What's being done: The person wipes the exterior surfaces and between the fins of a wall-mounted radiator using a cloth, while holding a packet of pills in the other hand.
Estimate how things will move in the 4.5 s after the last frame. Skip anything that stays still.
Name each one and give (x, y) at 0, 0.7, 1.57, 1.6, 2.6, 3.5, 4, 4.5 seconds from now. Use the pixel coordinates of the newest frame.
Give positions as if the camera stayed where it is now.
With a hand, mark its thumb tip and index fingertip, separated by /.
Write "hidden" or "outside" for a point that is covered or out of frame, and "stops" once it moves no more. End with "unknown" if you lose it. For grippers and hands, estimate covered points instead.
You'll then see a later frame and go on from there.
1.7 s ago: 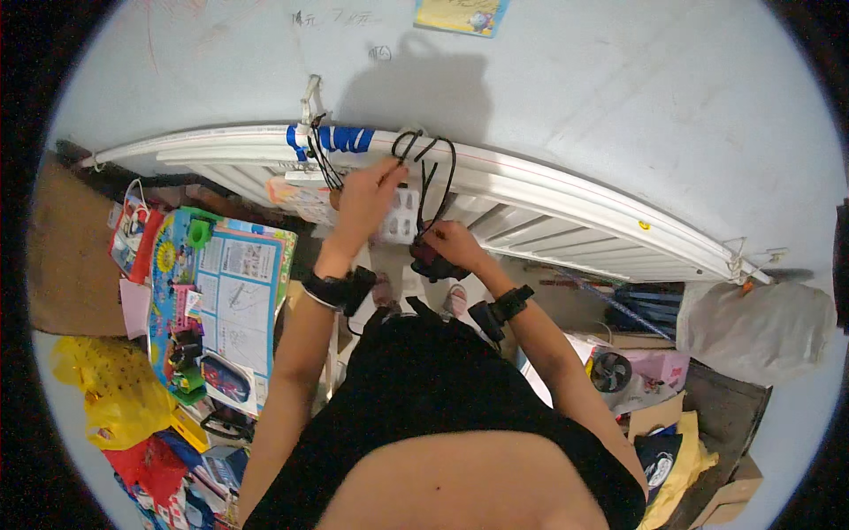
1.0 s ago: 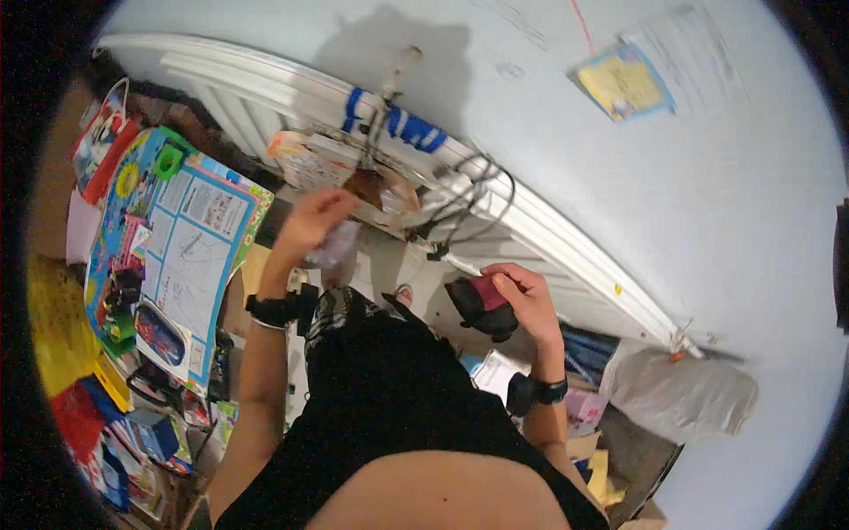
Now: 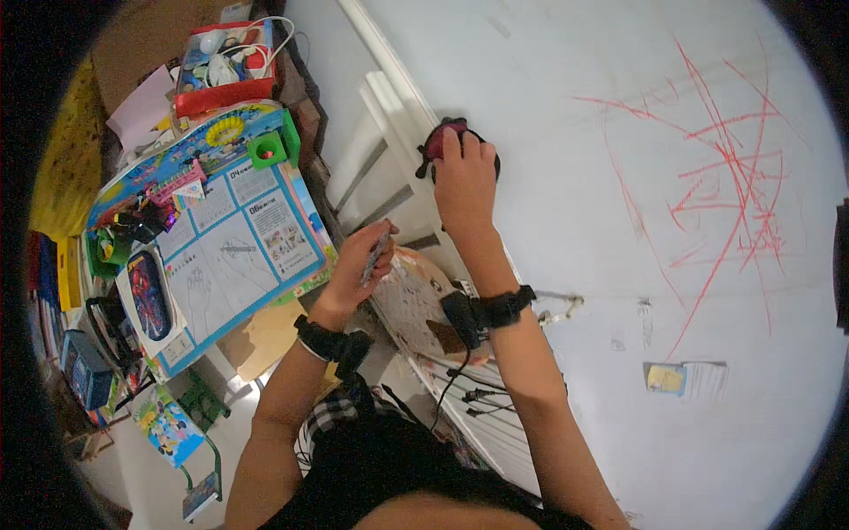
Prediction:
maroon and black cloth: (454, 146) (437, 344) (458, 439) (455, 439) (463, 389) outside outside outside
silver pill blister pack: (374, 258) (376, 274) (467, 395) (464, 395) (492, 340) (677, 375) hidden hidden
left hand: (383, 223)/(394, 234) (367, 235)/(385, 246) (398, 375)/(439, 356) (405, 378)/(446, 358) (497, 356)/(498, 323) outside outside outside
right hand: (445, 163)/(453, 134) (443, 304)/(443, 306) (481, 413)/(460, 397) (479, 411)/(454, 397) (480, 356)/(469, 350) (677, 379)/(686, 363) (678, 371)/(689, 364) (682, 359)/(709, 364)

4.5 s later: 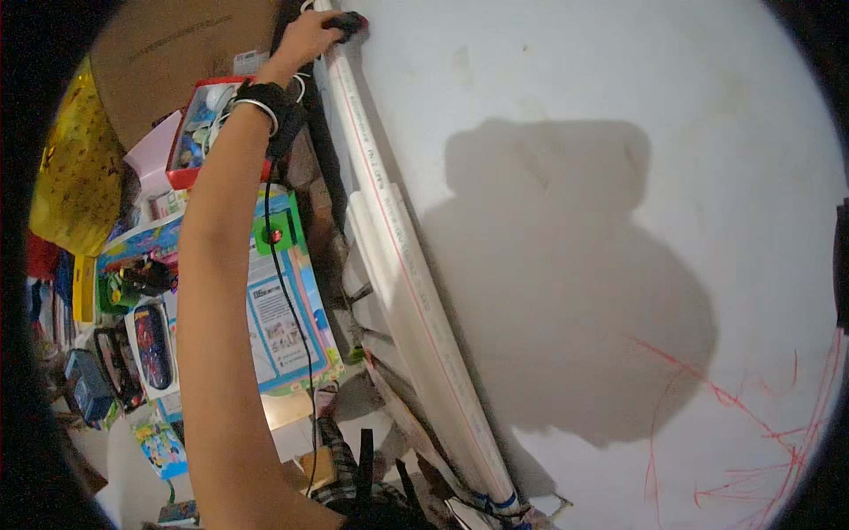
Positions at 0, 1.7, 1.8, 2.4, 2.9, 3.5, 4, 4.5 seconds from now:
maroon and black cloth: (345, 25) (307, 246) (306, 246) (356, 198) (397, 252) (406, 270) (443, 344) (439, 371)
left hand: (339, 31)/(341, 16) (296, 239)/(291, 243) (299, 223)/(300, 232) (390, 214)/(395, 198) (404, 353)/(421, 334) (399, 313)/(399, 292) (444, 409)/(454, 390) (431, 424)/(448, 408)

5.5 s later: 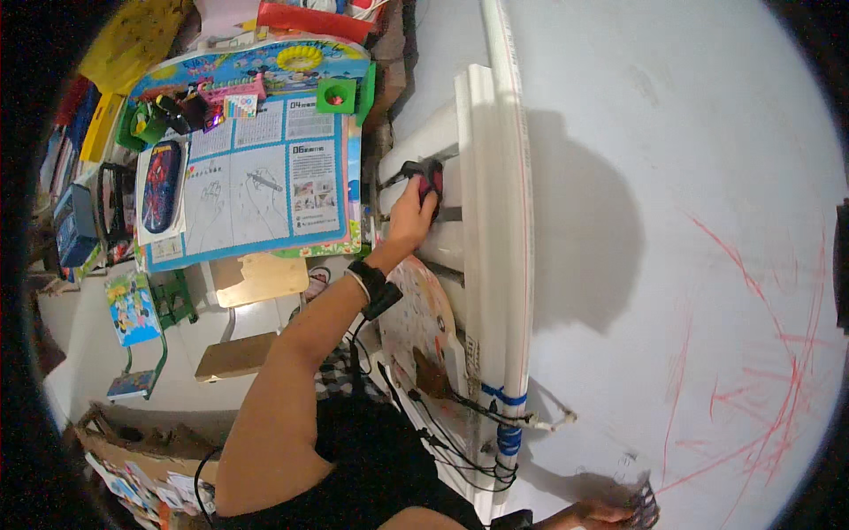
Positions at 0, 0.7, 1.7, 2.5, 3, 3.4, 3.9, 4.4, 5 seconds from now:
maroon and black cloth: (424, 180) (390, 167) (399, 223) (426, 245) (406, 234) (361, 315) (412, 495) (385, 479) (367, 480)
silver pill blister pack: (645, 505) hidden hidden (653, 518) (647, 512) outside (393, 509) (398, 488) (383, 502)
left hand: (433, 190)/(422, 176) (397, 176)/(391, 168) (405, 232)/(399, 217) (436, 273)/(431, 244) (402, 228)/(392, 207) (368, 311)/(364, 268) (401, 493)/(415, 486) (409, 420)/(415, 408) (439, 385)/(441, 361)
right hand: (624, 511)/(650, 522) (637, 518)/outside (639, 523)/outside (642, 523)/(657, 529) (633, 517)/(650, 512) outside (402, 513)/(410, 506) (393, 497)/(391, 493) (377, 510)/(374, 509)

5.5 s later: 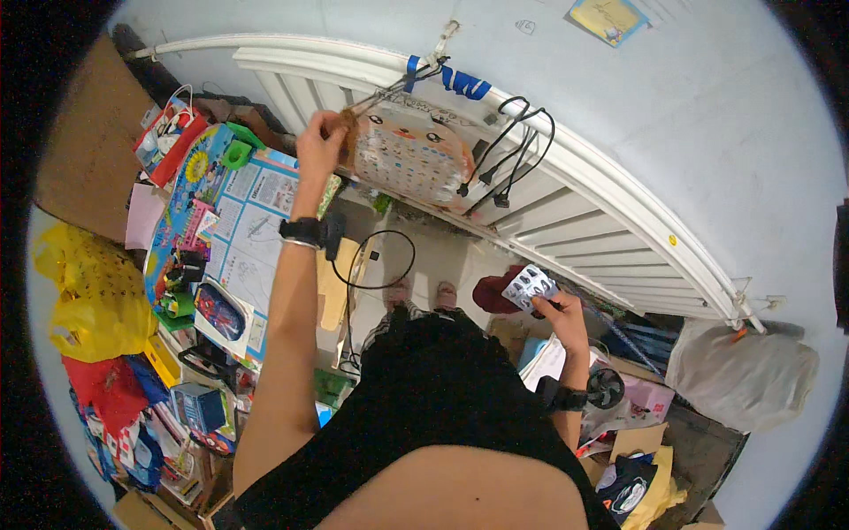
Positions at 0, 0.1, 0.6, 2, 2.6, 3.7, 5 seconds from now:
maroon and black cloth: (496, 291) (493, 289) (506, 311) (507, 303) (497, 289) (509, 297) (511, 300)
silver pill blister pack: (529, 289) (525, 288) (531, 308) (524, 301) (515, 289) (514, 292) (501, 297)
brown pouch with black strings: (345, 132) (328, 116) (354, 7) (360, 36) stops
orange cartoon animal learning chart: (409, 155) (409, 155) (409, 155) (417, 163) (422, 178) (413, 174) (410, 174)
left hand: (345, 126)/(337, 115) (329, 102)/(325, 92) (349, 10)/outside (391, 127)/(385, 117) (387, 132)/(390, 120) (401, 127)/(392, 119) (414, 127)/(397, 115)
right hand: (537, 302)/(538, 305) (533, 301)/(533, 302) (535, 320)/(537, 325) (531, 312)/(532, 319) (522, 301)/(523, 306) (521, 304)/(520, 309) (509, 307)/(509, 312)

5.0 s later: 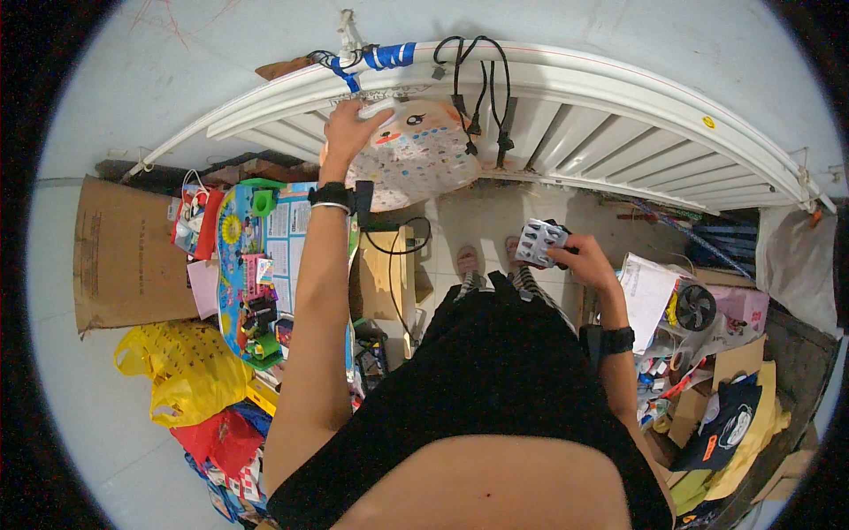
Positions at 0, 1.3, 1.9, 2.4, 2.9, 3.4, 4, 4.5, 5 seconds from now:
maroon and black cloth: (552, 244) (508, 244) hidden hidden hidden hidden hidden hidden hidden
orange cartoon animal learning chart: (409, 155) (397, 150) (381, 210) (406, 216) (411, 216) (415, 223) (441, 226) stops
left hand: (385, 113)/(367, 110) (356, 158)/(352, 149) (398, 190)/(383, 145) (405, 170)/(393, 143) (397, 161)/(394, 133) (388, 146)/(377, 107) (414, 125)/(403, 84) stops
right hand: (552, 253)/(555, 257) (539, 248)/(555, 255) (517, 219)/(522, 223) (500, 171)/(503, 178) (494, 153)/(498, 158) (493, 150)/(497, 155) (500, 172)/(505, 174) stops

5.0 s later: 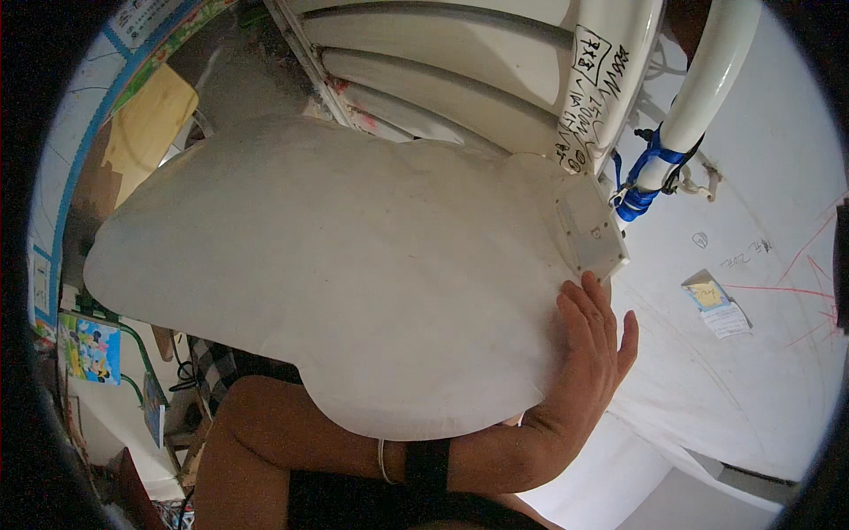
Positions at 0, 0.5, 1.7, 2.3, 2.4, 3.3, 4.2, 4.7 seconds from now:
maroon and black cloth: hidden hidden (411, 241) (404, 255) (403, 253) (398, 242) (390, 231) (387, 234)
silver pill blister pack: hidden hidden (495, 280) (466, 278) (467, 279) (467, 266) (459, 253) (457, 256)
orange cartoon animal learning chart: (371, 272) (361, 267) (434, 79) (395, 39) stops
left hand: (594, 355)/(622, 308) (588, 353)/(618, 306) (451, 5)/outside (439, 110)/(426, 48) (438, 110)/(424, 48) (426, 28)/outside (418, 44)/outside (423, 63)/(423, 14)
right hand: (517, 327)/(508, 319) (535, 298)/(527, 290) (496, 297)/(490, 290) (469, 296)/(461, 291) (472, 295)/(464, 291) (467, 284)/(463, 273) (466, 270)/(461, 264) (462, 274)/(453, 275)

